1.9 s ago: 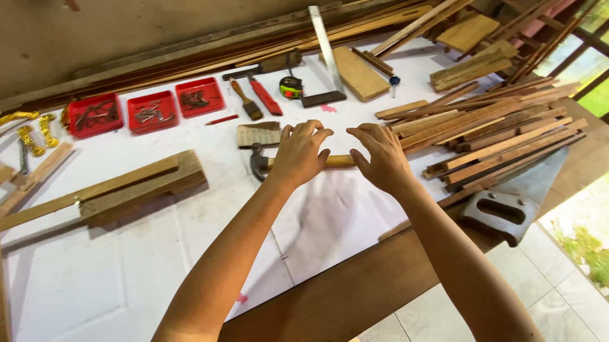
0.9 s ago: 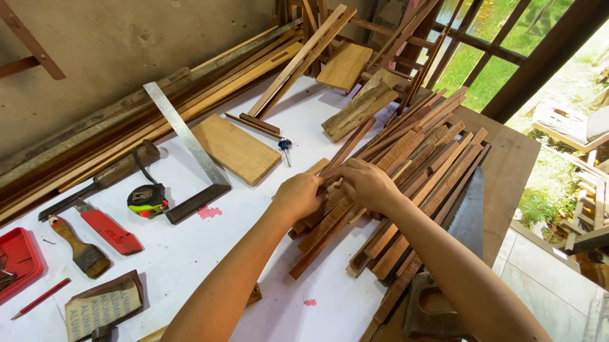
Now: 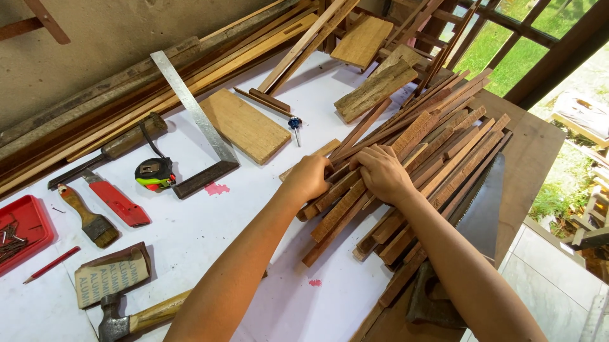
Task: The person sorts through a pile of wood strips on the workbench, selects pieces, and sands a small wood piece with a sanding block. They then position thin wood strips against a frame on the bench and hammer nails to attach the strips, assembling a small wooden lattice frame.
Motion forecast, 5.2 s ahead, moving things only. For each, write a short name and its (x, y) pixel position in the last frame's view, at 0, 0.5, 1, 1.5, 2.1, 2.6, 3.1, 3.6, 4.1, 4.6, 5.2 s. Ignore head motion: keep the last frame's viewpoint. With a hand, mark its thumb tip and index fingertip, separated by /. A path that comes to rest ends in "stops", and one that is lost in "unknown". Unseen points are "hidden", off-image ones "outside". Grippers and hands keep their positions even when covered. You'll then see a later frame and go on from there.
short pale wood strip: (339, 173) (347, 152) (348, 161) (354, 159) (339, 161) (343, 195) (342, 191) (342, 191) (340, 192) (325, 179) (332, 168)
left hand: (324, 185)/(330, 175) (320, 176)/(325, 174) (325, 185)/(333, 165) (323, 179)/(326, 170) (305, 171)/(316, 159) (319, 173)/(310, 169) (320, 173)/(316, 171) (321, 197)/(314, 169) (313, 182)/(314, 170) (309, 169)/(313, 179) (308, 190)/(313, 171)
right hand: (362, 166)/(355, 167) (389, 146)/(379, 142) (370, 157)/(364, 135) (374, 155)/(379, 129) (356, 165)/(361, 156) (361, 178)/(358, 172) (370, 153)/(361, 133) (369, 168)/(362, 149) (368, 173)/(363, 169) (357, 170)/(352, 145) (367, 146)/(361, 137)

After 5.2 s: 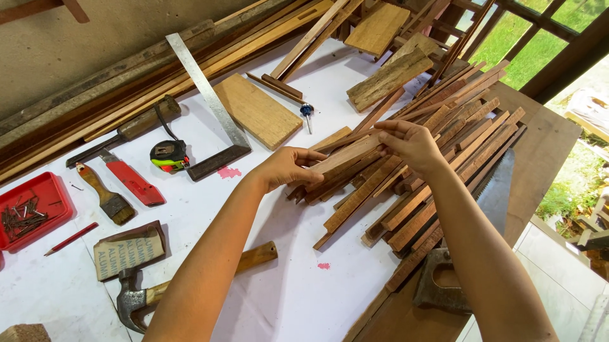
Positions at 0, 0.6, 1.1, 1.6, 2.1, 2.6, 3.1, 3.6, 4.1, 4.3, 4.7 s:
short flat wood strip: (343, 151) (343, 151) (340, 154) (343, 159) (343, 171) (312, 227) (207, 337) outside outside stops
short pale wood strip: (346, 156) (347, 178) (350, 191) stops
left hand: (321, 177)/(326, 158) (328, 171)/(338, 168) (317, 176)/(318, 161) (322, 166)/(324, 162) (320, 179)/(326, 167) (289, 245)/(293, 229) outside outside outside outside outside
right hand: (382, 134)/(375, 126) (385, 139)/(373, 137) (368, 154)/(355, 138) (375, 155)/(360, 140) (373, 163)/(366, 143) (332, 229)/(327, 206) (232, 336)/(226, 312) outside outside outside outside

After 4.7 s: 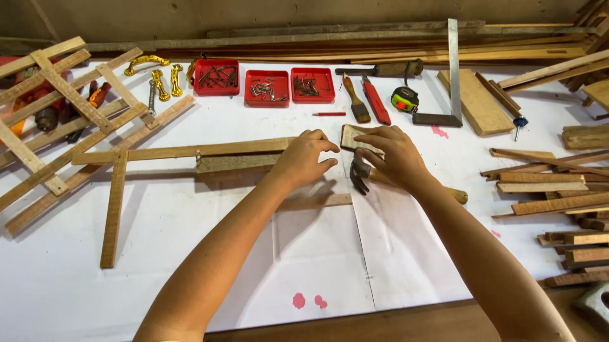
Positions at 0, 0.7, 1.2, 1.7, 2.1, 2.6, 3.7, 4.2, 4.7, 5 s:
folded sandpaper block: (362, 140) (373, 136) (377, 123) (351, 160) (328, 202) (316, 205) (343, 200) (333, 197) (309, 193) (320, 197)
left hand: (335, 163)/(336, 154) (365, 143)/(358, 124) (371, 114)/(373, 108) (348, 141)/(350, 140) (317, 180)/(318, 166) (299, 214)/(309, 185) (305, 205)/(302, 196) (297, 207)/(303, 188) (299, 204)/(300, 192) (292, 208)/(297, 194)
right hand: (360, 152)/(357, 139) (374, 127)/(372, 120) (386, 116)/(383, 108) (359, 149)/(357, 140) (340, 199)/(320, 184) (317, 223)/(319, 195) (341, 214)/(341, 199) (328, 212)/(331, 199) (305, 211)/(304, 194) (319, 214)/(314, 197)

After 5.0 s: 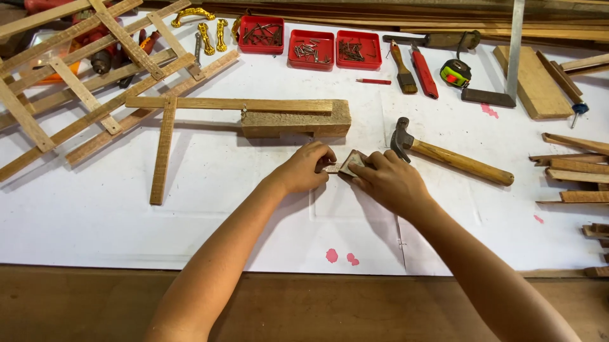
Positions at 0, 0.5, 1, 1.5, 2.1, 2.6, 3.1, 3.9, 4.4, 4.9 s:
short flat wood strip: (332, 169) (313, 167) (308, 169) (324, 168) (314, 164) (308, 165) (336, 167) (350, 167) (345, 168) (344, 168)
folded sandpaper block: (355, 166) (335, 163) (322, 166) (297, 163) (316, 161) (323, 161) (370, 166) (391, 167) (373, 164) (364, 165)
left hand: (324, 175)/(330, 162) (288, 172)/(292, 160) (286, 173)/(285, 162) (285, 171)/(288, 159) (284, 171)/(287, 158) (282, 172)/(285, 159) (303, 168)/(309, 157) (353, 174)/(351, 162) (354, 171)/(348, 164) (350, 172)/(345, 164)
right hand: (353, 182)/(349, 166) (338, 181)/(329, 165) (329, 183)/(317, 168) (302, 180)/(291, 164) (321, 179)/(308, 163) (329, 179)/(318, 164) (374, 184)/(365, 168) (391, 176)/(388, 164) (369, 179)/(371, 166) (357, 178)/(366, 166)

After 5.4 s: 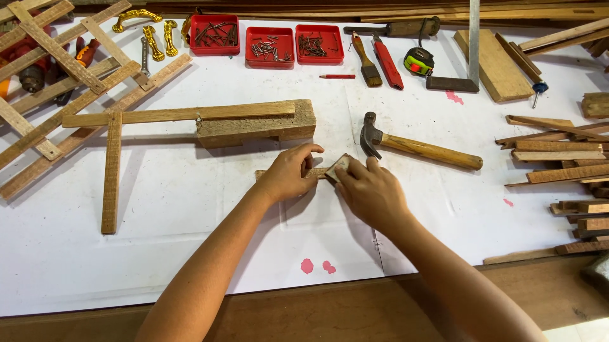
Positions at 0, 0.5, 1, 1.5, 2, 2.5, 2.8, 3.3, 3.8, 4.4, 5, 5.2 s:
short flat wood strip: (313, 174) (315, 174) (311, 177) (287, 176) (280, 177) (299, 177) (297, 175) (299, 177) (293, 178) (320, 175) stops
folded sandpaper block: (341, 170) (353, 169) (328, 172) (313, 171) (291, 173) (268, 173) (266, 173) (273, 176) (310, 174) (353, 170) (314, 174) (351, 171)
left hand: (316, 180)/(322, 154) (314, 178)/(322, 152) (309, 177)/(310, 165) (259, 182)/(261, 173) (259, 185)/(260, 172) (259, 182)/(260, 172) (256, 181)/(255, 175) (261, 192)/(262, 177) (254, 192)/(258, 180) (294, 185)/(293, 175) stops
right hand: (337, 187)/(340, 171) (351, 186)/(348, 171) (327, 188)/(324, 172) (313, 190)/(309, 173) (295, 191)/(287, 176) (272, 190)/(260, 174) (274, 190)/(260, 177) (280, 193)/(266, 180) (314, 191)/(303, 178) (351, 187)/(346, 172) (315, 193)/(311, 174) (351, 188)/(347, 171)

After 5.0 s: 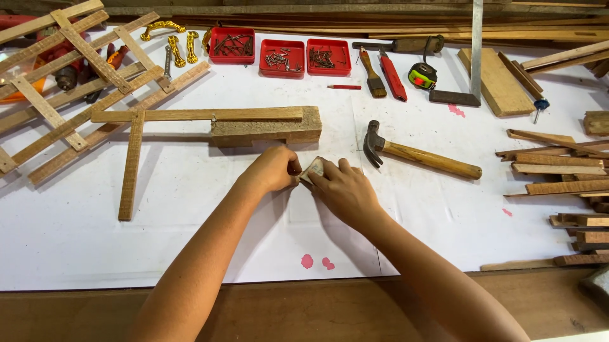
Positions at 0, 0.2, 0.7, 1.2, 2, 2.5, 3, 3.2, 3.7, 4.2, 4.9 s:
short flat wood strip: (319, 178) (320, 175) (320, 185) (323, 192) (319, 187) (319, 188) (319, 189) (320, 187) (320, 174) stops
folded sandpaper block: (315, 173) (351, 171) (361, 166) (354, 170) (350, 159) (337, 169) (334, 174) (350, 159) (343, 152) (323, 165) (312, 171)
left hand: (295, 182)/(296, 173) (296, 184)/(297, 174) (295, 180)/(299, 177) (319, 180)/(327, 176) (318, 197)/(311, 187) (320, 195)/(311, 184) (321, 197)/(311, 185) (318, 197)/(311, 188) (318, 188)/(314, 169) (304, 193)/(297, 178) (295, 200)/(287, 186)
right hand: (315, 191)/(312, 173) (350, 188)/(347, 172) (361, 179)/(357, 166) (358, 185)/(351, 171) (349, 174)/(346, 160) (336, 187)/(333, 170) (331, 195)/(328, 175) (348, 174)/(345, 160) (343, 165)/(339, 152) (320, 182)/(320, 166) (311, 190)/(309, 173)

